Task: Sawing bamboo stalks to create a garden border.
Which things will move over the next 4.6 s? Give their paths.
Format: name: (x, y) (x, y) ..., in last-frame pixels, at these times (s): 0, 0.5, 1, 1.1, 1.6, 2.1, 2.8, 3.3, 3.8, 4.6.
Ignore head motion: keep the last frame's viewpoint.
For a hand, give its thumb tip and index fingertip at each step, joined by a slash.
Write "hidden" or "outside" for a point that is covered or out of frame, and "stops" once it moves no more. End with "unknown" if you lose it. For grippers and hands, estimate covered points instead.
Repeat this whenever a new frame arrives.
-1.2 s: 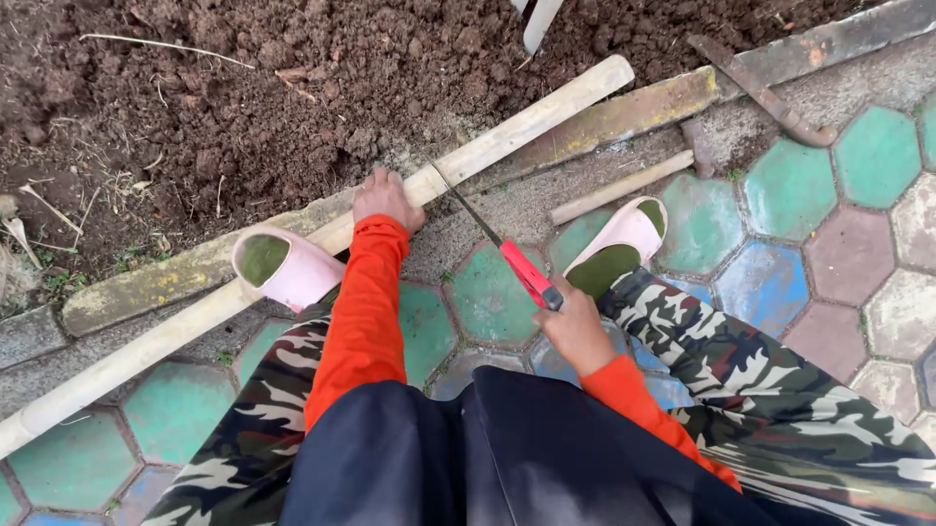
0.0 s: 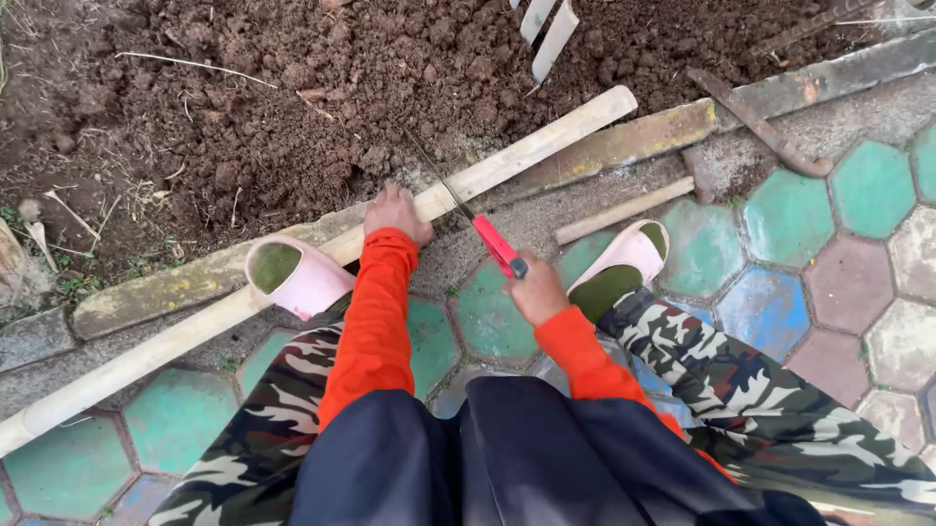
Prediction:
hand saw with red handle: (480, 222) (494, 240) (499, 245) (484, 232) (468, 207) (469, 206) (489, 236) (477, 217) (471, 206) (504, 247)
right hand: (510, 285)/(517, 264) (518, 299)/(524, 276) (521, 307)/(524, 277) (509, 282)/(512, 259) (505, 268)/(511, 255) (497, 273)/(507, 257) (514, 292)/(515, 268) (506, 277)/(511, 262) (501, 269)/(507, 252) (530, 309)/(539, 289)

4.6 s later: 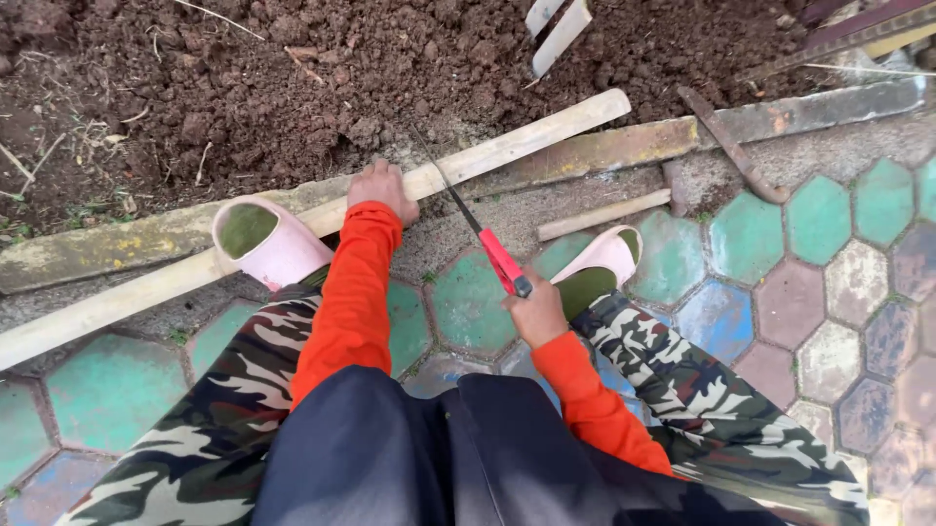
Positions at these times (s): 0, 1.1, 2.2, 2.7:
hand saw with red handle: (486, 235) (507, 258) (480, 232) (470, 226)
right hand: (505, 298)/(516, 280) (528, 326)/(533, 304) (508, 302)/(517, 287) (496, 291)/(506, 276)

